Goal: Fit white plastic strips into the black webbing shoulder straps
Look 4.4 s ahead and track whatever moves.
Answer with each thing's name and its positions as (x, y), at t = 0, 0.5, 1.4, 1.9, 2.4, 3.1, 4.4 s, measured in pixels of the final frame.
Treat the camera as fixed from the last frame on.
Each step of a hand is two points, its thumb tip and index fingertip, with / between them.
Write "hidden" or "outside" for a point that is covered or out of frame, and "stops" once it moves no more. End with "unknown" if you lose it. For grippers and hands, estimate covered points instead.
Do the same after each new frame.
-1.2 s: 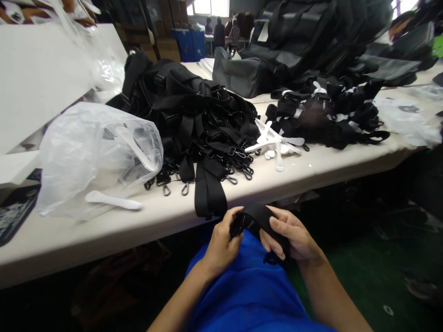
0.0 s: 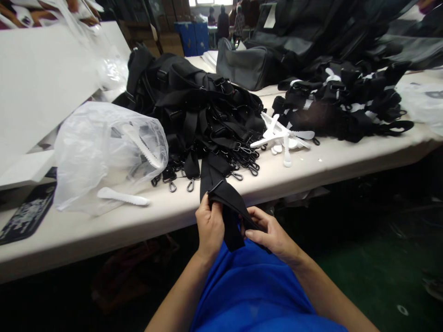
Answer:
black webbing shoulder strap: (230, 207) (231, 214) (225, 204) hidden hidden (230, 218) (247, 232)
white serrated plastic strip: (287, 152) (287, 152) (287, 152) (287, 156) (256, 181) (237, 224) (235, 225)
left hand: (219, 194)/(224, 199) (221, 196)/(228, 192) (234, 206)/(239, 198) unknown
right hand: (245, 233)/(241, 219) (240, 225)/(238, 225) (246, 211)/(246, 209) (283, 150)/(288, 155) (258, 187)/(260, 189) (255, 225)/(245, 221) (244, 233)/(249, 233)

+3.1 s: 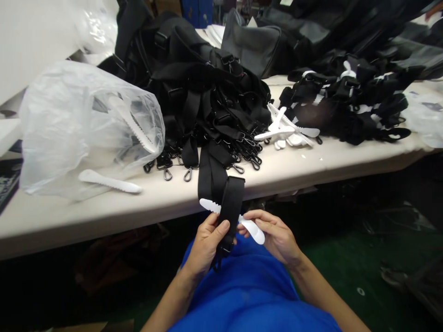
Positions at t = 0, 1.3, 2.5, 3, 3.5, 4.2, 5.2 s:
black webbing shoulder strap: (230, 212) (246, 226) (233, 238) (230, 245) (233, 245) (232, 245) (229, 248)
white serrated plastic strip: (237, 219) (233, 219) (236, 231) (235, 232) (236, 234) (233, 234) (229, 229)
left hand: (229, 220)/(231, 222) (241, 239)/(244, 233) (237, 242)/(241, 237) (228, 224)/(231, 226) (227, 226)/(232, 227) stops
right hand: (256, 220)/(245, 216) (243, 228)/(247, 227) (242, 236)/(239, 238) (234, 226)/(235, 230) (231, 225)/(235, 227) (229, 225)/(230, 227) (235, 230)/(229, 235)

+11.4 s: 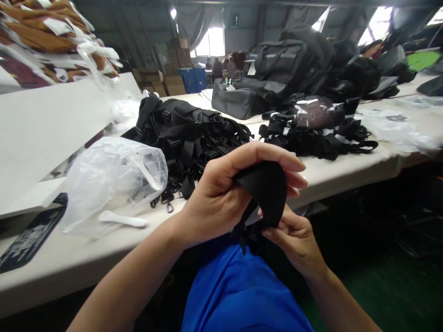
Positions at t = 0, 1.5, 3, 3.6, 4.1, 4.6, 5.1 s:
black webbing shoulder strap: (263, 198) (268, 239) hidden (253, 226) (238, 236) (236, 236) (233, 259)
white serrated plastic strip: (256, 151) (256, 151) (256, 151) (252, 150) (255, 186) (244, 229) (241, 251)
left hand: (301, 180)/(306, 169) (299, 322)/(299, 330) unknown
right hand: (262, 230)/(260, 223) (261, 213)/(256, 216) (268, 185)/(260, 180) (249, 143)/(253, 149) (247, 194)/(250, 195) (249, 230)/(245, 230) (246, 261)/(249, 253)

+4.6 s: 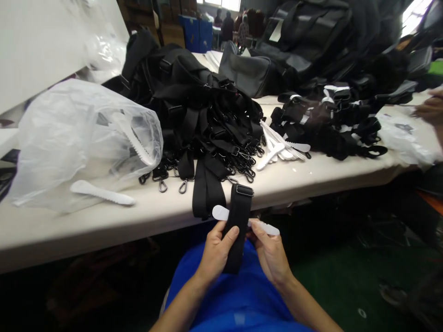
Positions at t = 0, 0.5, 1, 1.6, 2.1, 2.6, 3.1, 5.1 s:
black webbing shoulder strap: (237, 227) (229, 248) (233, 253) (220, 270) (221, 266) (223, 266) (218, 265) (341, 115)
white serrated plastic strip: (248, 221) (240, 241) (236, 250) (229, 245) (229, 248) (230, 248) (228, 244) (326, 114)
left hand: (238, 228)/(239, 225) (230, 247)/(232, 250) (235, 258)/(237, 257) (224, 240)/(227, 242) (223, 238)/(226, 244) (225, 241)/(228, 242) (227, 238)/(225, 241) unknown
right hand: (253, 224)/(247, 221) (245, 253)/(247, 244) (243, 255)/(236, 256) (227, 242)/(231, 246) (225, 238)/(231, 243) (226, 238)/(226, 240) (227, 239)/(230, 240) (343, 104)/(347, 94)

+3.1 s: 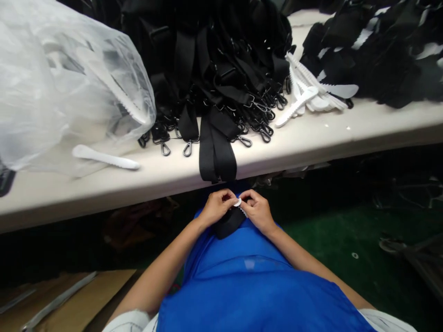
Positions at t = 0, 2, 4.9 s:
black webbing shoulder strap: (229, 222) outside hidden
white serrated plastic strip: (239, 205) (431, 0) hidden
right hand: (238, 201)/(241, 201) outside unknown

